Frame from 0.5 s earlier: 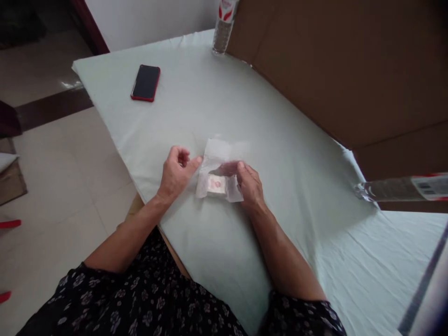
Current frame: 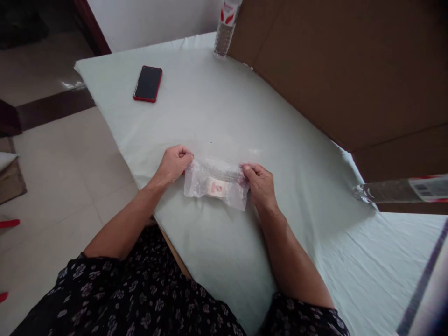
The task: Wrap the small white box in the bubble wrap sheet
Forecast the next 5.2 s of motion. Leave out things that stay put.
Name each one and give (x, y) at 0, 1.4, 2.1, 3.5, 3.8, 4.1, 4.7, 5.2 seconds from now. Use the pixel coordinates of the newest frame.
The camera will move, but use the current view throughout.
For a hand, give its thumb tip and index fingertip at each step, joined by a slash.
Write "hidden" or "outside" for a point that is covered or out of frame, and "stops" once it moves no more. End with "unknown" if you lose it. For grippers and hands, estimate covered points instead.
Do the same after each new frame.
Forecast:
small white box with red logo: (217, 189) (275, 192) (276, 194) (212, 184) stops
bubble wrap sheet: (216, 181) (211, 185) (211, 185) (211, 185) (211, 185) (211, 185) (212, 175) (214, 171)
left hand: (191, 156)/(190, 156) (206, 204)/(206, 174) (198, 202)/(198, 168) (202, 206)/(202, 169) (202, 206)/(203, 170) (194, 209)/(198, 178) (203, 198)/(203, 197) (209, 181)/(204, 185)
right hand: (244, 165)/(240, 166) (274, 197)/(283, 183) (207, 200)/(212, 176) (210, 193)/(210, 171) (209, 192)/(210, 176) (221, 211)/(224, 185) (228, 196)/(226, 197) (222, 182)/(225, 185)

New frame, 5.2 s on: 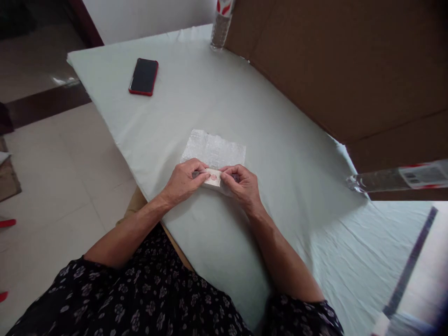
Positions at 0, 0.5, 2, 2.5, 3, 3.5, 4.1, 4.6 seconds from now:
bubble wrap sheet: (214, 163) (214, 164) (214, 161) (217, 161) (226, 162) (227, 166) (224, 165) (215, 163)
left hand: (209, 174)/(204, 178) (209, 174)/(204, 179) (185, 172)/(173, 166) (195, 169)/(188, 170) (205, 182)/(211, 185) (211, 181)/(215, 181) (213, 183)/(214, 183) (211, 186)/(218, 168)
right hand: (222, 174)/(224, 178) (223, 175)/(225, 178) (208, 180)/(203, 174) (206, 179)/(205, 180) (219, 188)/(209, 168) (238, 188)/(246, 177) (226, 179)/(239, 158) (220, 183)/(220, 161)

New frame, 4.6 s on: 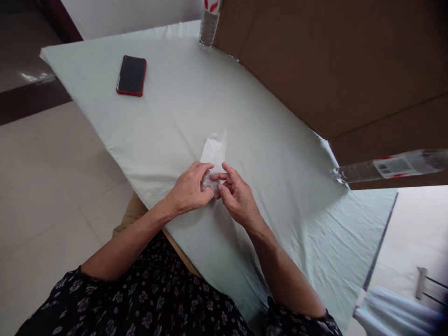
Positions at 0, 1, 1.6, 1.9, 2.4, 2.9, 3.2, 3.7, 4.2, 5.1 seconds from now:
small white box with red logo: (209, 185) hidden (211, 187) (210, 188) (208, 191) (206, 195) (205, 194) (207, 192) (207, 191) (207, 182)
bubble wrap sheet: (213, 165) (211, 164) (215, 175) (214, 185) (211, 191) (207, 185) (207, 185) (207, 187) (207, 185) (207, 178)
left hand: (210, 188)/(216, 169) (214, 180)/(220, 176) (210, 181)/(204, 156) (209, 182)/(207, 175) (194, 192)/(208, 180) (205, 177)/(202, 178) (205, 174)/(203, 179) (204, 173)/(202, 178) (203, 173)/(200, 179) (200, 186)/(197, 171)
right hand: (219, 185)/(218, 162) (211, 153)/(219, 153) (217, 171)/(213, 169) (216, 188)/(211, 186) (215, 194)/(205, 188) (212, 182)/(209, 185) (213, 180)/(210, 166) (206, 198)/(212, 174) (199, 201)/(204, 178) (204, 179)/(214, 159)

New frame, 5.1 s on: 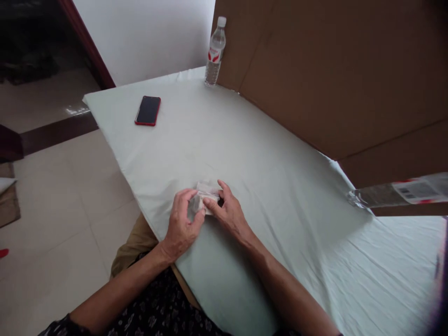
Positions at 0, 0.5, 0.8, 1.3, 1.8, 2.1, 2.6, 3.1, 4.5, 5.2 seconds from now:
small white box with red logo: (208, 203) (209, 202) (208, 202) (207, 201) (208, 201) (206, 201) (206, 202) (207, 203) (216, 196) (202, 199)
left hand: (200, 206)/(197, 191) (205, 202)/(205, 192) (205, 201)/(205, 191) (206, 200)/(203, 193) (201, 205)/(198, 199) (190, 212)/(189, 199) (191, 210)/(191, 198) (185, 204)/(188, 191) (183, 271)/(191, 244) (188, 196)/(190, 178)
right hand: (204, 198)/(215, 180) (208, 177)/(209, 168) (210, 179)/(209, 172) (213, 198)/(201, 197) (241, 207)/(237, 197) (222, 213)/(233, 189) (206, 211)/(217, 183) (210, 212)/(220, 188) (218, 206)/(231, 184) (213, 211)/(216, 191)

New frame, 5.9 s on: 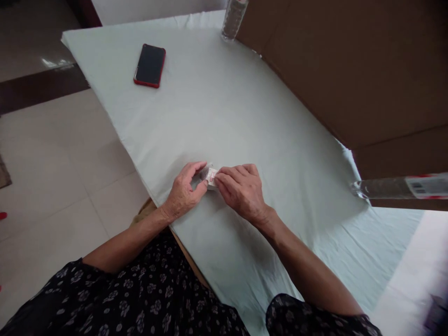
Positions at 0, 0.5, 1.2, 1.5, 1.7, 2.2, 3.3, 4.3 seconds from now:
small white box with red logo: (213, 177) (213, 175) (214, 187) (212, 188) (208, 189) (212, 186) stops
bubble wrap sheet: (212, 177) (212, 174) (218, 171) (215, 172) (215, 176) (227, 169) (217, 172) (217, 172)
left hand: (205, 180)/(208, 164) (213, 187)/(208, 155) (209, 178)/(212, 163) (209, 163)/(212, 157) (212, 158)/(219, 154) (215, 166)/(208, 143) (206, 184)/(210, 164) (211, 201)/(212, 171)
right hand: (219, 177)/(216, 182) (223, 165)/(222, 173) (234, 125)/(233, 133) (246, 149)/(246, 158) (217, 170)/(226, 176) (246, 160)/(240, 171) (231, 211)/(225, 193) (287, 196)/(305, 182)

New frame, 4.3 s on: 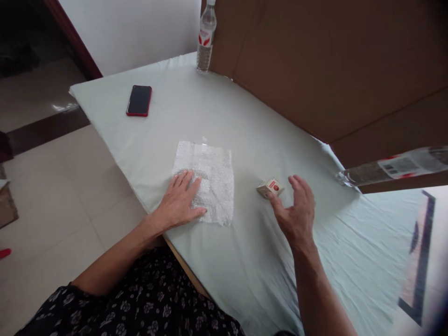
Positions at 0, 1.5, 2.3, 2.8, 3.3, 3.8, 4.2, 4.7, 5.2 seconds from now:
small white box with red logo: (271, 189) (209, 184) (204, 184) (204, 185) (206, 185) (204, 190) (205, 193) (204, 194) (199, 194)
bubble wrap sheet: (203, 182) (203, 182) (203, 182) (203, 171) (203, 169) (207, 175) (206, 177) (205, 179) (202, 176)
left hand: (202, 208)/(200, 180) (192, 211)/(196, 204) (182, 212)/(193, 209) (195, 196)/(202, 186) (199, 187)/(194, 192) (203, 186)/(194, 190) (201, 186)/(197, 191) (200, 187)/(195, 191) (180, 186)/(182, 174)
right hand: (269, 193)/(284, 179) (208, 192)/(206, 177) (211, 209)/(214, 189) (215, 193)/(216, 196) (213, 190)/(218, 194) (214, 192)/(216, 198) (215, 193)/(217, 199) (231, 186)/(229, 187) (203, 199)/(196, 192)

